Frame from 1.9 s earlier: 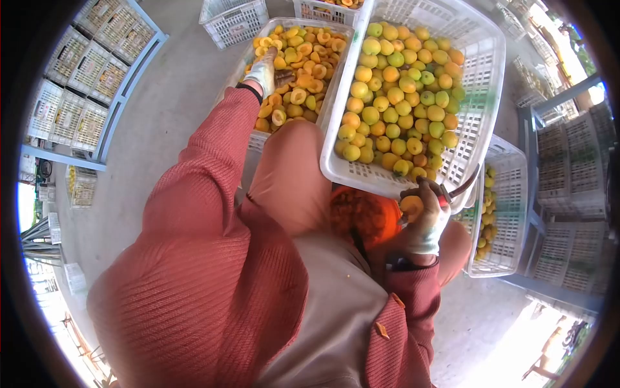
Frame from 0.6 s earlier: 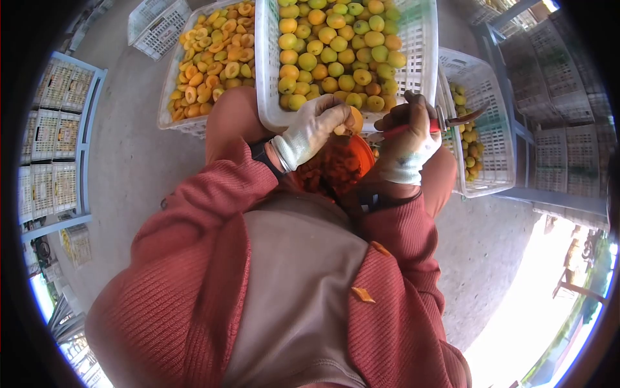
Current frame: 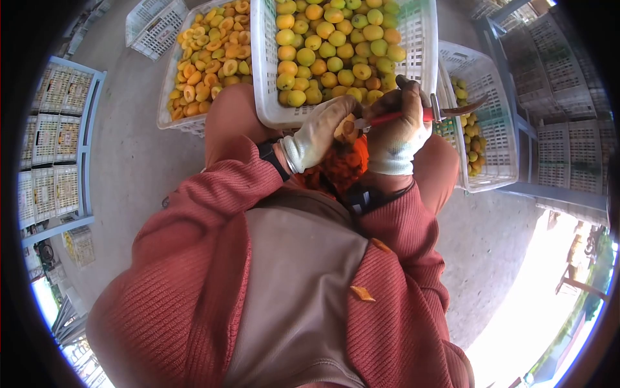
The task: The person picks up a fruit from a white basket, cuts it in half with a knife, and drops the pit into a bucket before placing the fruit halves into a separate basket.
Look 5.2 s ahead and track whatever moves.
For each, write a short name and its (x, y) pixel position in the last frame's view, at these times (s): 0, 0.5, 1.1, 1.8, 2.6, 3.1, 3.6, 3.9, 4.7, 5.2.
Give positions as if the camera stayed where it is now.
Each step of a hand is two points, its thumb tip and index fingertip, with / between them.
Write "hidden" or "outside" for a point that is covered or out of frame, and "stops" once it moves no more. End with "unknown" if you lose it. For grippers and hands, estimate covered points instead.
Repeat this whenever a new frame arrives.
red-handled curved knife: (428, 114) (420, 115) (380, 149) (443, 124) (356, 121) (356, 116) (423, 94) (484, 102) (395, 85) (396, 91)
orange apricot half: (346, 129) (344, 136) (347, 133) (352, 128) (336, 84) (335, 94) (405, 63) (404, 41) hidden hidden
left hand: (354, 105)/(357, 122) (348, 114)/(353, 122) (351, 117)/(358, 124) (359, 108)/(362, 117) (315, 58)/(342, 70) (314, 64)/(340, 83) (397, 28)/(413, 56) (393, 6)/(414, 32) outside (299, 31)/(303, 23)
right hand: (416, 88)/(400, 78) (393, 93)/(378, 87) (331, 125)/(335, 111) (423, 94)/(411, 80) (342, 127)/(347, 123) (356, 125)/(362, 116) (420, 102)/(425, 94) (477, 95)/(477, 97) (371, 90)/(367, 89) (374, 94)/(372, 93)

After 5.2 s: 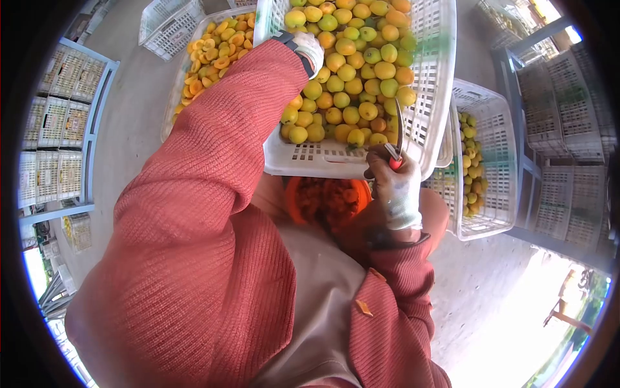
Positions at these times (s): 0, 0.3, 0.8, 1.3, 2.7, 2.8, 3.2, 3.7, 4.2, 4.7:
red-handled curved knife: (395, 155) (397, 156) (394, 158) (393, 158) (358, 175) (357, 176) (358, 180) (348, 170) (350, 164) (356, 165)
yellow apricot: hidden hidden hidden hidden (320, 132) (317, 132) (313, 135) (332, 133) (344, 134) (352, 144)
left hand: (308, 62)/(313, 53) (303, 62)/(307, 52) (304, 66)/(308, 55) (304, 73)/(306, 60) (315, 150)/(338, 116) (312, 148)/(337, 114) (307, 151)/(334, 120) (320, 126)/(348, 115) (337, 120)/(355, 131) (348, 132)/(365, 143)
right hand: (372, 156)/(371, 154) (376, 157)/(376, 157) (374, 161)/(373, 163) (376, 160)/(375, 163) (339, 186)/(345, 178) (340, 187)/(346, 182) (346, 189)/(350, 186) (321, 186)/(318, 188) (325, 177)/(323, 180) (339, 173)/(338, 177)

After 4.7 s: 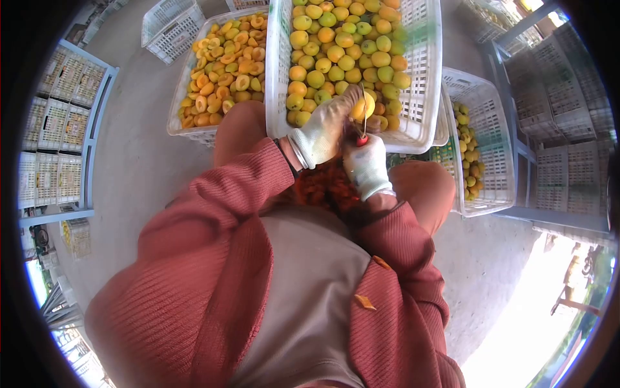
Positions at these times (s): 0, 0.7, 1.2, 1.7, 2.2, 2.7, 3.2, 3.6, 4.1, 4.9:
red-handled curved knife: (362, 135) (368, 133) (375, 133) (397, 136) (394, 124) (424, 122) (413, 124) (414, 125) (396, 127) (452, 146)
yellow apricot: (361, 106) (363, 105) (371, 106) (341, 88) (353, 106) (364, 125) (362, 138) (359, 142) (354, 156) (363, 151)
left hand: (358, 92)/(371, 107) (370, 110)/(370, 99) (382, 119)/(363, 105) (330, 69)/(341, 94) (361, 120)/(365, 131) (343, 99)/(359, 119) (364, 133)/(371, 132) (360, 146)/(364, 131) (359, 133)/(372, 142) (373, 152)/(384, 138)
right hand: (347, 143)/(347, 148) (353, 136)/(351, 142) (353, 139)/(352, 144) (372, 125)/(367, 124) (376, 104)/(374, 98) (395, 106)/(389, 102) (385, 112)/(379, 109) (387, 111)/(385, 107) (373, 117)/(376, 110) (438, 119)/(427, 107)

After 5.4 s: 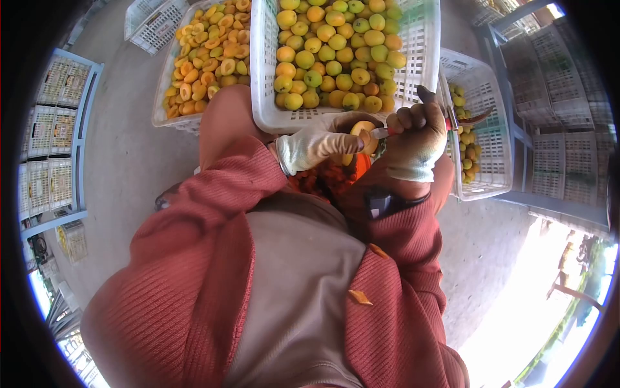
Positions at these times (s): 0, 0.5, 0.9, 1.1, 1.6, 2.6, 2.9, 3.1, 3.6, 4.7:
red-handled curved knife: (444, 124) (436, 120) (442, 127) (429, 113) (433, 147) (372, 115) (362, 110) (362, 110) (357, 111) (372, 113)
yellow apricot: (360, 139) (350, 149) (350, 146) (350, 149) (342, 146) (215, 53) (222, 22) hidden hidden hidden
left hand: (366, 143)/(379, 120) (370, 140)/(376, 132) (361, 131)/(373, 137) (364, 144)/(373, 133) (342, 124)/(365, 133) (207, 36)/(217, 33) (199, 12)/(209, 14) (195, 13)/(203, 20) outside (359, 40)/(354, 35)
right hand: (432, 99)/(421, 89) (417, 97)/(409, 88) (426, 106)/(410, 91) (418, 93)/(401, 82) (401, 130)/(386, 109) (348, 111)/(339, 116) (338, 109)/(331, 114) (336, 111)/(330, 116) (328, 114)/(324, 118) (348, 110)/(342, 107)

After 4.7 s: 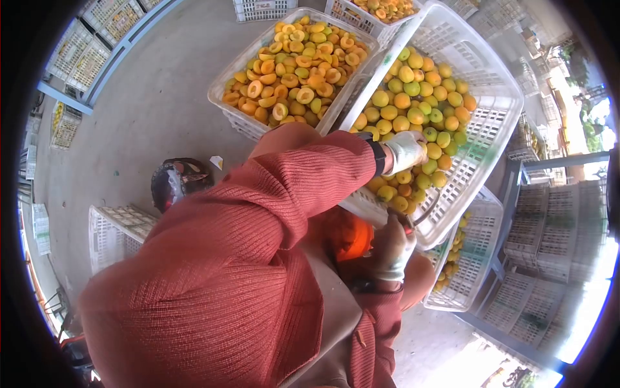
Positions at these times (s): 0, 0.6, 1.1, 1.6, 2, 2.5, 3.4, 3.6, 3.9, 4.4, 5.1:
red-handled curved knife: (408, 228) (385, 230) (382, 238) (380, 237) (378, 229) (381, 221) (392, 207) (394, 211) (390, 208) (391, 208) (434, 221)
yellow apricot: hidden (388, 179) (377, 189) (373, 189) (386, 192) (394, 191) (390, 180) (392, 181) (393, 182) (400, 197) (405, 207)
left hand: (429, 159)/(426, 149) (383, 197)/(404, 169) (365, 195)/(397, 185) (362, 190)/(391, 187) (384, 192)/(400, 185) (396, 183)/(405, 184) (398, 188)/(396, 181) (398, 196)/(394, 177) (403, 194)/(403, 174) (407, 186)/(398, 193) (398, 216)/(399, 211)
right hand: (393, 216)/(388, 209) (366, 225)/(365, 225) (364, 235)/(364, 235) (361, 237)/(364, 235) (358, 227)/(354, 226) (358, 222)/(355, 222) (365, 206)/(367, 201) (366, 207)/(365, 208) (371, 201)/(369, 206) (371, 201)/(372, 205) (426, 196)/(414, 203)

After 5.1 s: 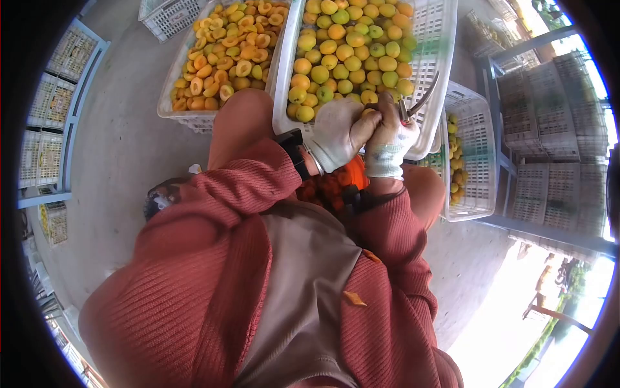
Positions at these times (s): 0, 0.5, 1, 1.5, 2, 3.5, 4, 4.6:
red-handled curved knife: (407, 115) (428, 133) (409, 138) (443, 148) (429, 133) (347, 158) (403, 153) (374, 138)
yellow apricot: (370, 114) (378, 126) (350, 137) (361, 157) (352, 160) (343, 128) (353, 154) hidden
left hand: (368, 127)/(368, 122) (381, 121)/(383, 115) (345, 109)/(364, 127) (373, 121)/(381, 148) (368, 148)/(371, 143) (350, 98)/(353, 118) (363, 140)/(369, 148) (223, 53)/(231, 56)
right hand: (387, 95)/(378, 106) (406, 110)/(402, 105) (384, 118)/(381, 120) (447, 124)/(422, 119) (429, 112)/(409, 118) (341, 158)/(354, 129) (375, 159)/(370, 148) (352, 138)/(349, 130)

